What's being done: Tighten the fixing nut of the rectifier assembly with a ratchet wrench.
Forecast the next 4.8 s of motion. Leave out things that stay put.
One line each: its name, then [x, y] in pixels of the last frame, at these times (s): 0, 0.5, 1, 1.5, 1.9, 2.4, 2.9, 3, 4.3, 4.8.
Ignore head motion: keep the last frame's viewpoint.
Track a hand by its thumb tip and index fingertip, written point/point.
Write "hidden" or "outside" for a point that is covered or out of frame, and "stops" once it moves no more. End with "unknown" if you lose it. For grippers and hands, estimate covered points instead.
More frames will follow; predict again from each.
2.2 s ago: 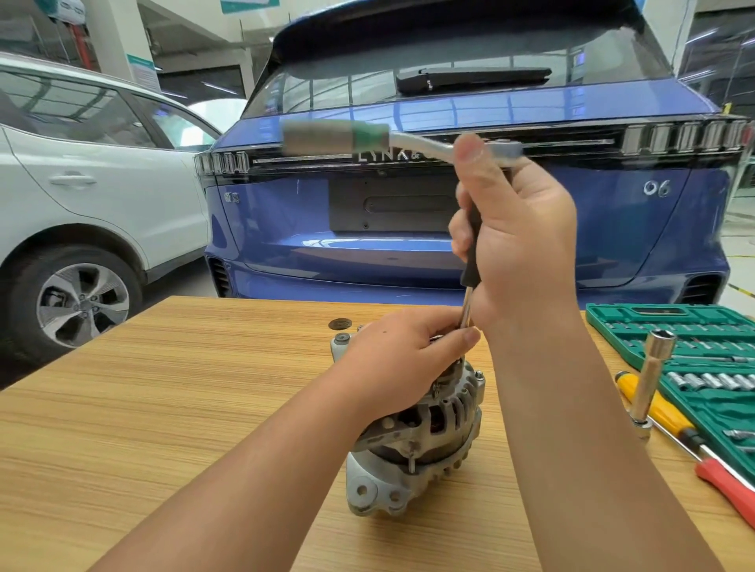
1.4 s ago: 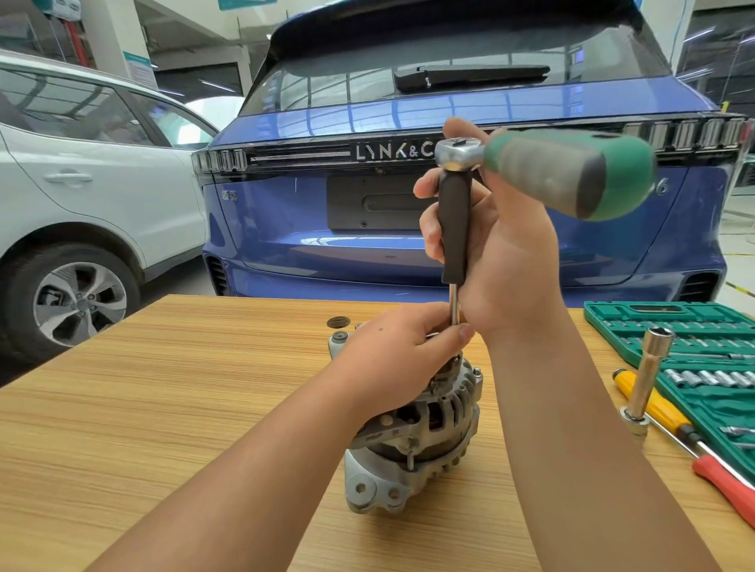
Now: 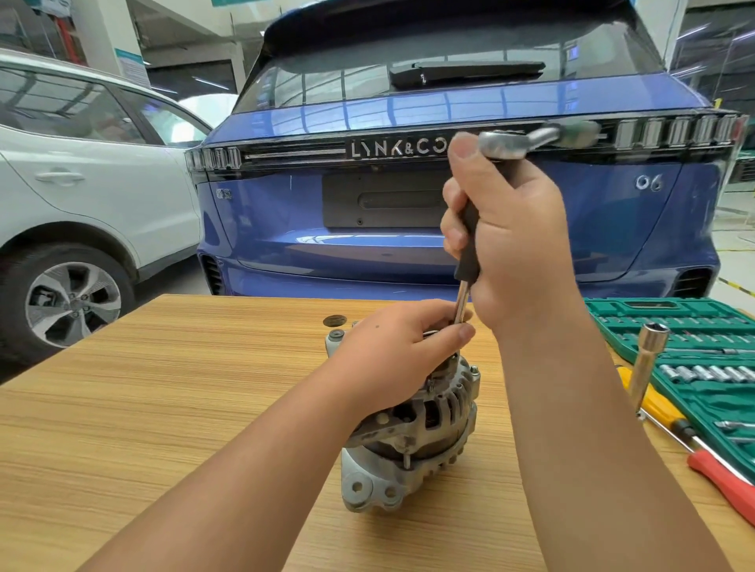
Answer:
green-handled ratchet wrench with black extension: [501, 145] [441, 149] [495, 144] [455, 149] [452, 151] [471, 146] [444, 153] [484, 148] [485, 145] [448, 150]
left hand: [470, 321]/[478, 324] [465, 321]/[474, 328] [469, 323]/[472, 328] [467, 321]/[475, 327] [466, 322]/[473, 336] [466, 323]/[477, 329] [467, 322]/[470, 339] [467, 325]/[476, 339] [470, 324]/[475, 323] [468, 323]/[475, 331]
right hand: [449, 147]/[454, 156] [467, 162]/[434, 114] [443, 159]/[447, 155] [450, 169]/[436, 111] [478, 139]/[430, 129] [428, 173]/[452, 99] [474, 128]/[423, 140] [442, 137]/[432, 164] [439, 159]/[441, 149] [484, 147]/[431, 122]

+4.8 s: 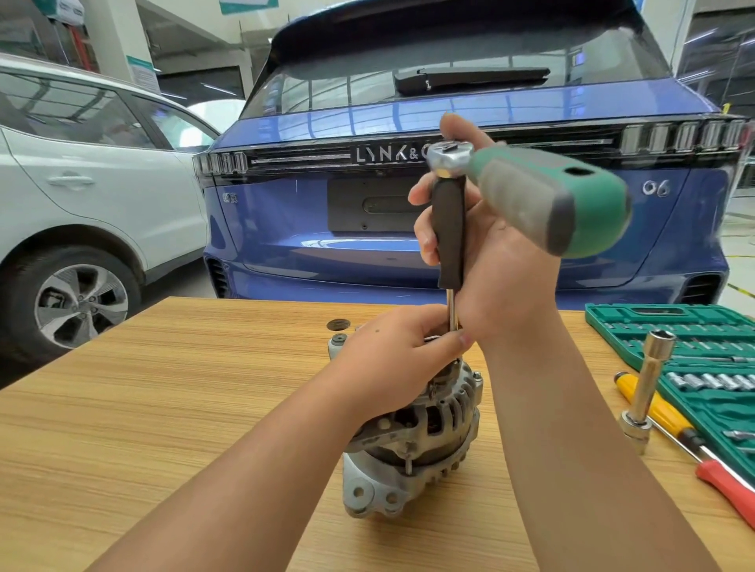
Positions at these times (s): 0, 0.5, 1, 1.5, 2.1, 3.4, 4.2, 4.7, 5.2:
green-handled ratchet wrench with black extension: [449, 158] [497, 152] [464, 156] [505, 151] [444, 158] [496, 153] [454, 158] [499, 152] [451, 159]
left hand: [470, 329]/[477, 337] [474, 330]/[479, 322] [467, 330]/[476, 334] [474, 332]/[483, 323] [468, 330]/[477, 332] [471, 330]/[480, 328] [468, 328]/[476, 339] [472, 331]/[478, 325] [467, 330]/[475, 334]
right hand: [486, 155]/[432, 130] [445, 161]/[453, 164] [487, 173]/[443, 129] [454, 155]/[459, 179] [475, 152]/[426, 131] [453, 148]/[447, 171] [491, 153]/[428, 136] [447, 163]/[452, 166] [479, 168]/[437, 132]

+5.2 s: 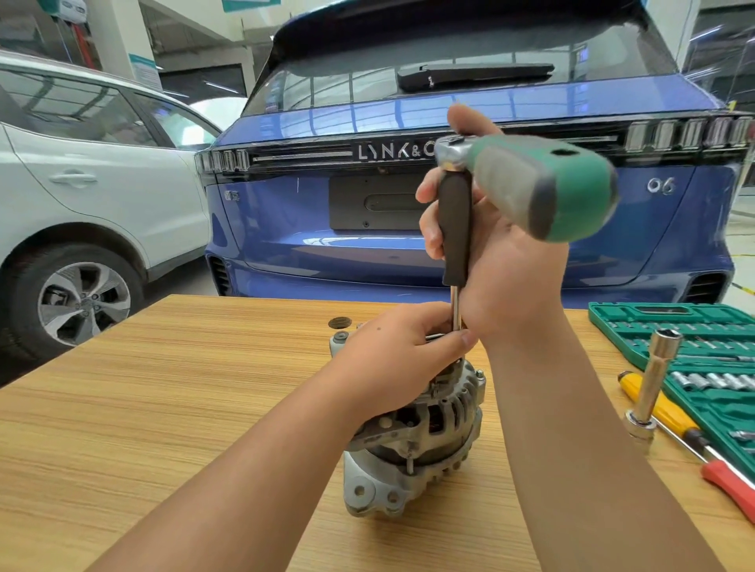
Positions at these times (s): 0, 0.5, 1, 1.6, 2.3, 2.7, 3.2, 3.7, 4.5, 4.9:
green-handled ratchet wrench with black extension: [455, 152] [508, 144] [466, 148] [487, 140] [505, 137] [479, 154] [493, 184] [493, 205] [446, 161] [440, 157]
silver metal car alternator: [414, 426] [414, 426] [415, 428] [415, 423] [410, 416] [408, 418] [413, 419] [409, 413] [421, 416] [426, 415]
left hand: [471, 328]/[479, 332] [475, 330]/[483, 326] [472, 328]/[482, 329] [462, 292]/[478, 314] [373, 318]/[396, 342] [377, 327]/[370, 366] [370, 345]/[379, 334] [369, 341]/[371, 357] [374, 351]/[373, 370] [378, 352]/[379, 364]
right hand: [485, 162]/[442, 125] [455, 152]/[462, 168] [429, 169]/[442, 115] [450, 156]/[461, 103] [459, 154]/[478, 94] [486, 138]/[453, 145] [481, 175]/[461, 200] [488, 191]/[448, 207] [448, 148]/[406, 174] [442, 140]/[400, 172]

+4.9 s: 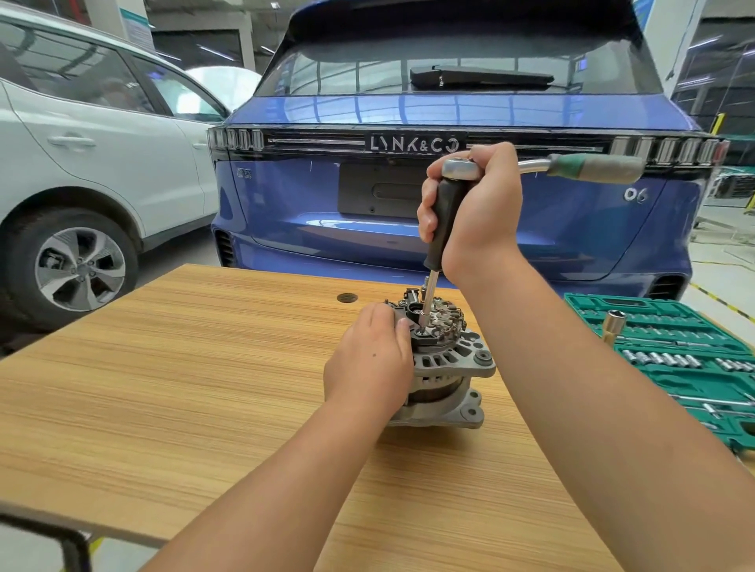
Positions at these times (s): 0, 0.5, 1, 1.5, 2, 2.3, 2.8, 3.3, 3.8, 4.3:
green-handled ratchet wrench with black extension: [461, 170] [447, 174] [367, 160] [448, 166] [380, 165] [392, 151] [429, 167] [373, 166] [404, 150] [464, 162]
left hand: [397, 314]/[395, 325] [405, 308]/[407, 297] [432, 291]/[443, 316] [434, 295]/[445, 314] [440, 296]/[443, 317] [441, 297]/[443, 319] [435, 294]/[444, 315] [436, 293]/[444, 315] [441, 297]/[442, 322] [434, 294]/[444, 318]
right hand: [463, 156]/[432, 179] [421, 164]/[401, 153] [380, 150]/[411, 180] [451, 145]/[455, 148] [395, 161]/[387, 153] [409, 153]/[415, 180] [428, 145]/[446, 151] [376, 170]/[381, 145] [423, 155]/[416, 169] [431, 151]/[420, 136]

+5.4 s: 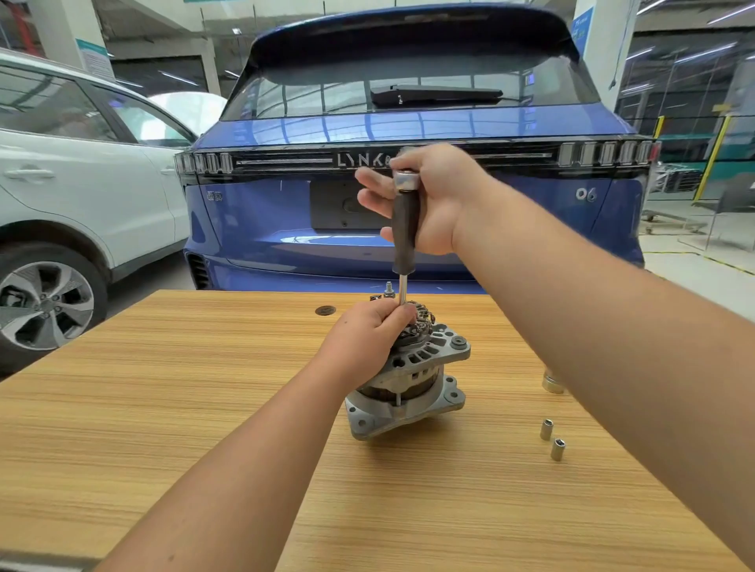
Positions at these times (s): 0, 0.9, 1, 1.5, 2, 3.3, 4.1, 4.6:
green-handled ratchet wrench with black extension: [407, 180] [344, 180] [345, 179] [413, 179] [354, 180] [346, 179] [395, 181] [339, 177]
right hand: [388, 168]/[378, 170] [354, 178]/[347, 180] [363, 176]/[374, 205] [400, 160]/[390, 164] [355, 185]/[351, 165] [350, 179]/[351, 169] [403, 161]/[397, 150] [349, 175]/[361, 199]

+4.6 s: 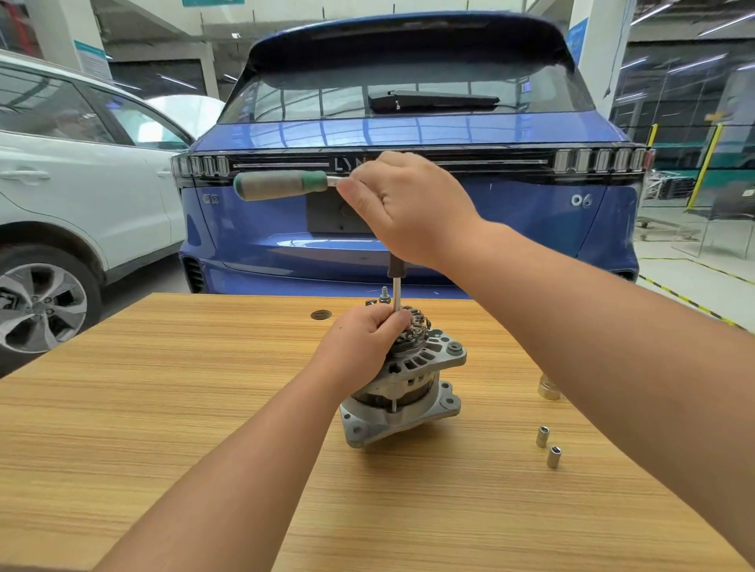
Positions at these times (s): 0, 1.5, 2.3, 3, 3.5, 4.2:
green-handled ratchet wrench with black extension: [334, 182] [356, 171] [416, 184] [332, 180] [338, 177] [400, 182]
left hand: [402, 307]/[404, 330] [404, 302]/[412, 326] [401, 294]/[416, 325] [395, 298]/[414, 318] stops
right hand: [344, 179]/[356, 203] [372, 181]/[372, 206] [386, 168]/[367, 182] [353, 168]/[374, 189] [348, 170]/[383, 201] [400, 168]/[389, 165]

